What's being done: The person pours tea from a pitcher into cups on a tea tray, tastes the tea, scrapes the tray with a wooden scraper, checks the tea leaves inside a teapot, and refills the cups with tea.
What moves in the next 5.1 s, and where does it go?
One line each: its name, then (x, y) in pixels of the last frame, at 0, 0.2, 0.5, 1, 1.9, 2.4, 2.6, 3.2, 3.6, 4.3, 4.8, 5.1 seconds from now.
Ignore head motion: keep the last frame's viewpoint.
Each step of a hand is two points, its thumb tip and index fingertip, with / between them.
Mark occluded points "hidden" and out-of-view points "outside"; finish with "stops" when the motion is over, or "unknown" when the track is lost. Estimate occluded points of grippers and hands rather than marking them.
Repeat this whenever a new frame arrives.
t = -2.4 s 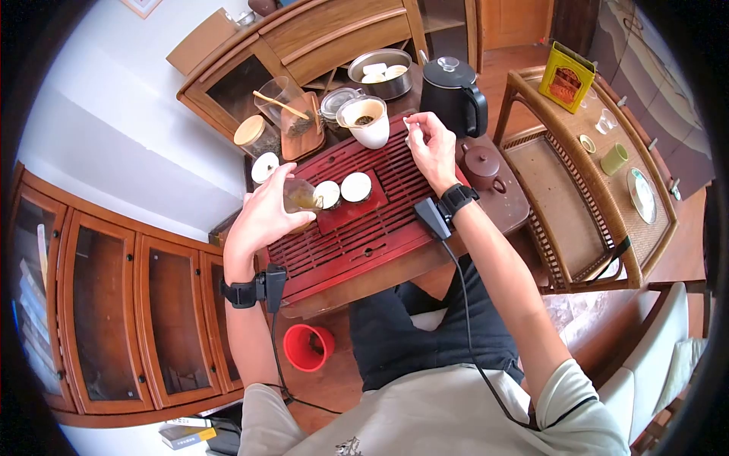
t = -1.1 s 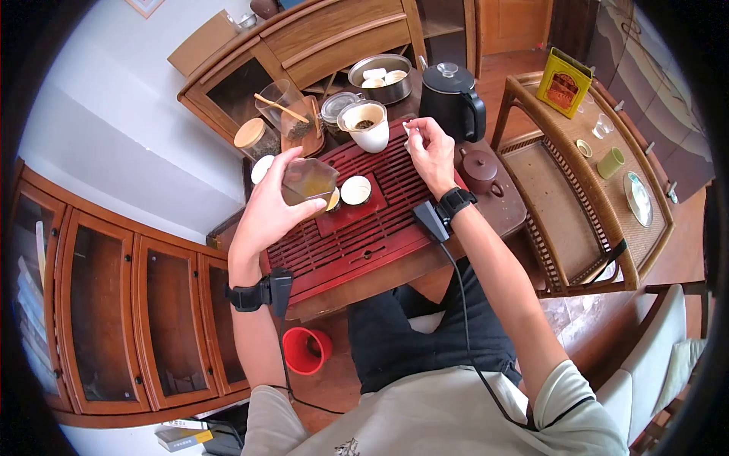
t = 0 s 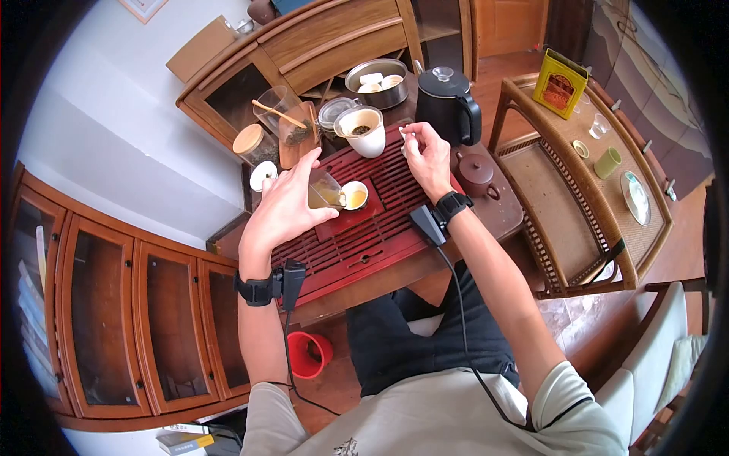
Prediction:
glass tea pitcher: (323, 192) (304, 180) (263, 168) (282, 175) (287, 183) stops
small white-lined teacup: (354, 196) (354, 196) (354, 196) (354, 196) (354, 196) (354, 196) (354, 196) (354, 196) (354, 196) (354, 196) (360, 179) (358, 186)
left hand: (334, 214)/(315, 149) (318, 200)/(293, 143) (275, 173)/(242, 140) (295, 178)/(260, 154) (283, 204)/(268, 186) (327, 221)/(304, 199) (331, 220)/(305, 200) (334, 219)/(303, 200) (339, 213)/(307, 191) (335, 212)/(302, 196) (337, 214)/(305, 195) (349, 218)/(317, 195)

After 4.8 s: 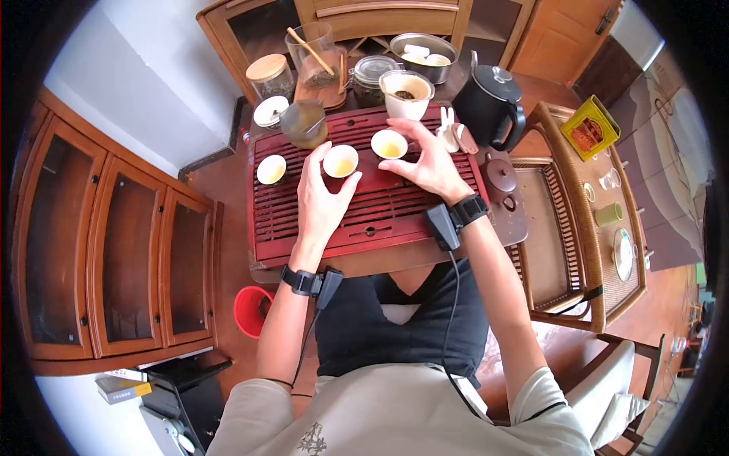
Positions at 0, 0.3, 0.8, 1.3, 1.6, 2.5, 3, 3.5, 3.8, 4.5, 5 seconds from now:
small white-lined teacup: (341, 162) (352, 167) stops
left hand: (353, 174)/(325, 143) (366, 183)/(340, 147) (366, 185)/(341, 149) stops

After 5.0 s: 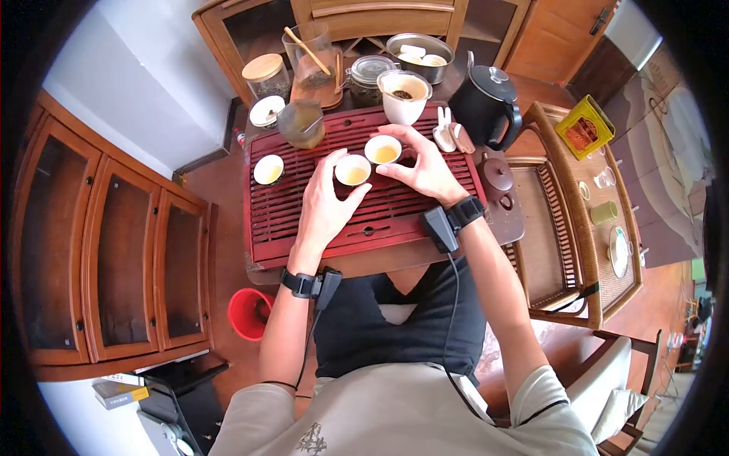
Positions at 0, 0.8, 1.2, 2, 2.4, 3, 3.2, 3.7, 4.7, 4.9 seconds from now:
small white-lined teacup: (352, 171) (352, 171) (346, 168) (345, 168) (346, 169) (347, 169) (347, 169) (347, 169) (342, 166) (337, 164)
small white-lined teacup: (383, 150) (412, 124) (411, 124) (406, 124) (409, 72) (422, 65) (417, 66) (413, 69) (393, 106) (386, 139)
right hand: (380, 169)/(382, 130) (399, 138)/(414, 111) (399, 138)/(414, 112) (396, 137)/(409, 108) (401, 86)/(413, 55) (410, 77)/(427, 46) (410, 81)/(422, 41) (421, 83)/(406, 47) (382, 126)/(396, 79) (380, 161)/(388, 115)

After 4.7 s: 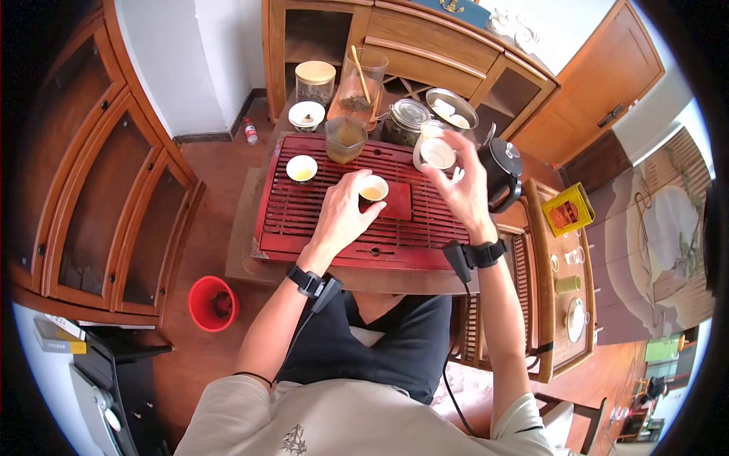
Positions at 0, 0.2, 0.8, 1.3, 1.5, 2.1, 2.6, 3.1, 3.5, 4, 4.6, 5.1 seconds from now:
small white-lined teacup: (372, 189) (368, 186) (370, 178) (429, 117) (437, 120) (448, 132) (440, 120) (373, 192) (383, 197) stops
small white-lined teacup: (437, 155) (417, 179) (415, 195) (417, 195) (417, 196) (421, 198) (418, 198) (413, 198) stops
left hand: (380, 206)/(368, 171) (378, 202)/(364, 169) (385, 194)/(370, 161) (438, 138)/(432, 98) (441, 139)/(446, 101) (435, 137)/(470, 122) (440, 139)/(457, 101) (385, 208)/(375, 170) (391, 213)/(387, 177) (392, 216)/(386, 176) (390, 213)/(382, 174) (364, 190)/(361, 165)
right hand: (424, 167)/(446, 134) (407, 195)/(424, 159) (410, 214)/(421, 177) (424, 202)/(431, 179) (425, 201)/(429, 181) (431, 202)/(432, 183) (418, 213)/(429, 183) (414, 213)/(424, 181) (411, 216)/(420, 182) (410, 215)/(421, 179) (413, 211)/(423, 174) (429, 192)/(423, 182)

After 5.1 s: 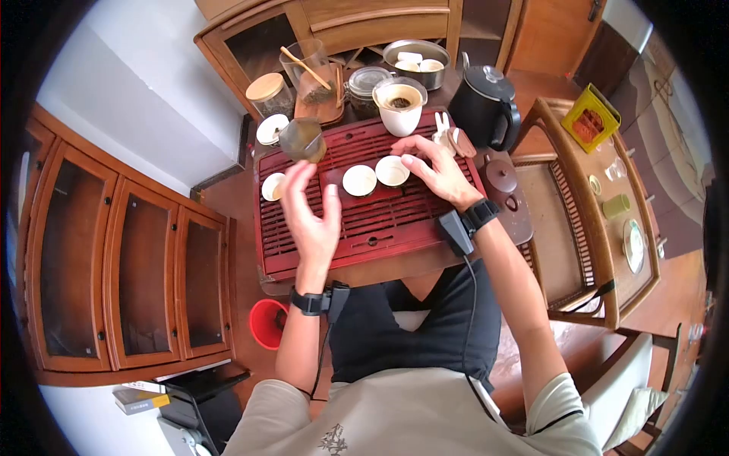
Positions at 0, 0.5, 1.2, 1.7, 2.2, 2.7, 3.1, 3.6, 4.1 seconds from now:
small white-lined teacup: (273, 187) (274, 188) (334, 93) (383, 80) (398, 78) (312, 127) (255, 184) (266, 172) (267, 173)
left hand: (327, 186)/(309, 165) (294, 192)/(256, 167) (355, 106)/(319, 65) (380, 97)/(378, 44) (378, 94)/(407, 47) (330, 137)/(291, 96) (271, 185)/(241, 165) (283, 180)/(251, 154) (353, 206)/(323, 165)
right hand: (402, 158)/(397, 149) (404, 156)/(400, 154) (406, 159)/(402, 156) (410, 158)/(403, 156) (410, 158)/(404, 156) (407, 157)/(403, 156) (403, 156)/(401, 157) (402, 155)/(400, 154) (392, 183)/(392, 146)

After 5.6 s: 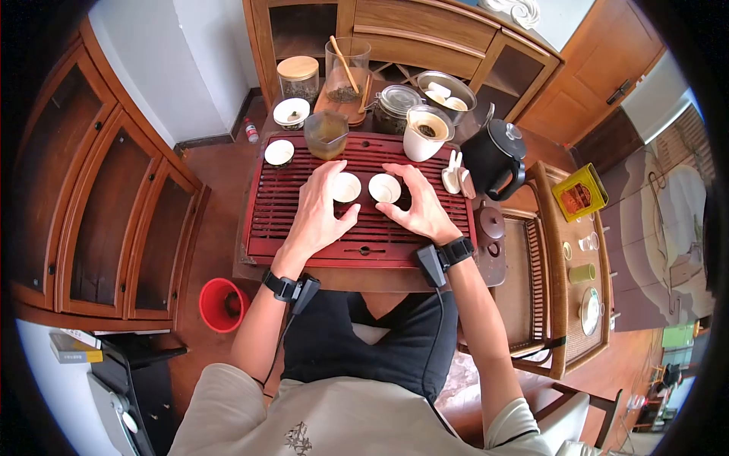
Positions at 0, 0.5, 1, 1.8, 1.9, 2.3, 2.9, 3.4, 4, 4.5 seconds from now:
left hand: (353, 208)/(343, 162) (341, 206)/(342, 162) (347, 207)/(345, 164) (347, 205)/(345, 165) (347, 205)/(345, 165) (346, 207)/(347, 166) (331, 208)/(344, 164) stops
right hand: (380, 207)/(388, 166) (383, 207)/(390, 167) (384, 205)/(392, 168) (388, 200)/(393, 169) (389, 200)/(393, 169) (390, 198)/(393, 170) (391, 195)/(394, 170) stops

